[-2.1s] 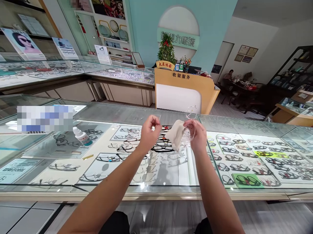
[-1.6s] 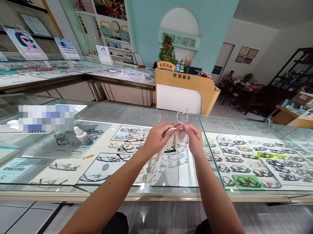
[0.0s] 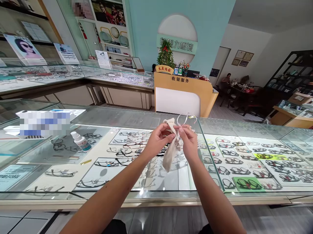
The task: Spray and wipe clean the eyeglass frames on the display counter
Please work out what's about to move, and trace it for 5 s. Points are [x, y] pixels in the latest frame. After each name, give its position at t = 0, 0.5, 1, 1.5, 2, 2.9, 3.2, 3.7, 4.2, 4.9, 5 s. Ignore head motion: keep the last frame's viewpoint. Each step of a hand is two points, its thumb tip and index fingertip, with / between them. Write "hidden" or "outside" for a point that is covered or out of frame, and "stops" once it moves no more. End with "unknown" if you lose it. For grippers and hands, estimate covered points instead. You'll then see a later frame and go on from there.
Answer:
beige cleaning cloth: [170, 146] [172, 149] [167, 147] [167, 144] [169, 140] [172, 136] [175, 138] [175, 139] [172, 140] [174, 140] [175, 139]
left hand: [176, 135]/[174, 130] [176, 135]/[178, 134] [172, 129]/[174, 134] [174, 131]/[176, 130] [176, 134]/[177, 131] [176, 124]/[177, 130] [181, 130]/[182, 128] [177, 128]/[179, 129] [174, 125]/[177, 129] [175, 127]/[177, 128] [177, 129]/[180, 128]
right hand: [180, 129]/[174, 129] [177, 130]/[171, 127] [175, 131]/[168, 129] [174, 131]/[168, 128] [178, 129]/[173, 127] [179, 126]/[174, 126] [182, 124]/[177, 124] [181, 124]/[176, 124] stops

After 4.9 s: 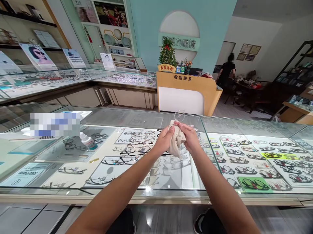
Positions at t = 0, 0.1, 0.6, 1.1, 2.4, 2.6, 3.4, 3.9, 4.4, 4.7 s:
beige cleaning cloth: [176, 139] [177, 139] [174, 140] [172, 140] [182, 142] [181, 167] [180, 175] stops
clear pale pink eyeglasses: [179, 122] [179, 122] [178, 122] [179, 123] [198, 116] [200, 116] [179, 117] [176, 123] [176, 120] [172, 118]
left hand: [175, 126]/[179, 127] [178, 129]/[181, 128] [174, 124]/[178, 128] [176, 126]/[178, 128] [183, 134]/[184, 146] [197, 162]/[193, 166] [178, 130]/[170, 117] [177, 130]/[171, 116] [172, 125]/[161, 114] [168, 123]/[156, 114]
right hand: [180, 124]/[175, 123] [181, 123]/[176, 123] [178, 125]/[174, 124] [178, 126]/[175, 124] [201, 116]/[197, 117] [203, 116]/[199, 117] [190, 121]/[186, 123] [184, 126]/[180, 126] [182, 126]/[193, 111] [180, 126]/[187, 114]

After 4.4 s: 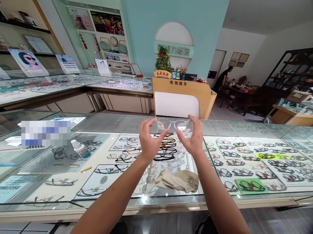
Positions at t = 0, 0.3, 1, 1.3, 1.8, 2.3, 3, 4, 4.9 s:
left hand: [168, 129]/[157, 119] [165, 127]/[153, 119] [165, 128]/[152, 120] [165, 128]/[152, 119] [166, 128]/[157, 120] [168, 129]/[156, 119] [168, 130]/[155, 121] [168, 130]/[160, 119] [170, 131]/[164, 119]
right hand: [178, 131]/[188, 116] [176, 130]/[183, 119] [177, 130]/[181, 120] [176, 130]/[180, 120] [178, 130]/[185, 119] [179, 130]/[184, 118] [179, 130]/[184, 117] [189, 124]/[182, 122] [185, 126]/[183, 121]

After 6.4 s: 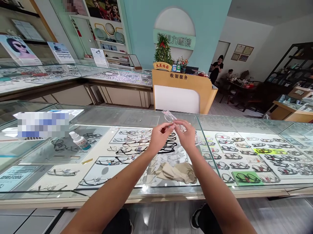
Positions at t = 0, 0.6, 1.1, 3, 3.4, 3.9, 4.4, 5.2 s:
clear pale pink eyeglasses: [170, 119] [175, 122] [196, 144] [189, 147] [189, 147] hidden hidden hidden
clear eyeglasses with red temple tips: hidden hidden hidden [198, 131] [174, 120] [164, 120] [168, 120] [174, 121]
left hand: [174, 126]/[174, 126] [175, 127]/[175, 128] [196, 149]/[194, 151] [198, 134]/[194, 134] [173, 122]/[171, 124] [164, 123]/[163, 124] [164, 123]/[163, 125] [168, 127]/[167, 128]
right hand: [175, 125]/[173, 123] [201, 118]/[207, 127] [216, 126]/[221, 133] [216, 125]/[222, 132] [186, 122]/[186, 126] [165, 127]/[167, 129] [182, 120]/[182, 117] [172, 125]/[173, 127]

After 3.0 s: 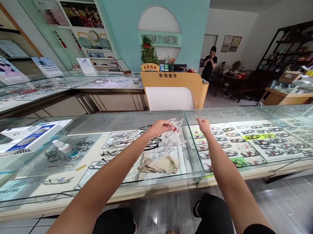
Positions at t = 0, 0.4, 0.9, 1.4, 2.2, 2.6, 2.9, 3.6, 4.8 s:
clear eyeglasses with red temple tips: [176, 125] [150, 118] [141, 119] [146, 118] [152, 119] [150, 117] [139, 115] [142, 122] [160, 115]
left hand: [176, 128]/[173, 129] [148, 120]/[148, 122] [140, 122]/[142, 124] [141, 122]/[143, 124] [146, 125]/[147, 126] [143, 123]/[144, 124] [137, 121]/[139, 121] [142, 124]/[144, 124] [78, 149]/[65, 147]
right hand: [197, 118]/[203, 124] [160, 118]/[162, 122] [141, 125]/[145, 128] [159, 117]/[160, 114] [149, 123]/[152, 125] [154, 122]/[155, 124] [159, 122]/[162, 119] [142, 130]/[141, 123] [151, 124]/[151, 120]

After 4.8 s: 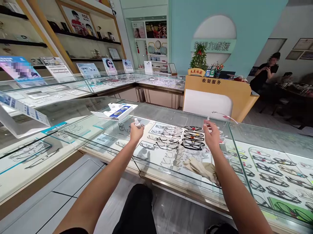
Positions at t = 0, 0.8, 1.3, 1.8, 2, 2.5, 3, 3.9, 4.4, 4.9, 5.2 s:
beige cleaning cloth: [202, 169] [202, 169] [202, 169] [202, 169] [202, 169] [202, 169] [202, 169] [202, 169] [205, 170] [187, 153] [191, 147]
clear eyeglasses with red temple tips: [215, 120] [207, 117] [198, 119] [197, 119] [203, 118] [204, 118] [210, 118] [216, 118] stops
small white spray bottle: [138, 125] [188, 121] [189, 124] [189, 124] [193, 125] [189, 123] [157, 112] [146, 123] stops
left hand: [145, 127]/[139, 123] [181, 109]/[188, 124] [190, 116]/[190, 129] [189, 117]/[190, 129] [194, 121]/[190, 133] [189, 116]/[189, 128] [161, 114]/[157, 112] [145, 121]/[133, 116] [208, 180]/[207, 174] [200, 144]/[196, 147] [200, 144]/[197, 140]
right hand: [205, 125]/[203, 122] [204, 125]/[201, 124] [197, 127]/[192, 128] [197, 127]/[193, 128] [203, 124]/[198, 124] [204, 123]/[200, 123] [209, 123]/[204, 122] [215, 121]/[210, 121] stops

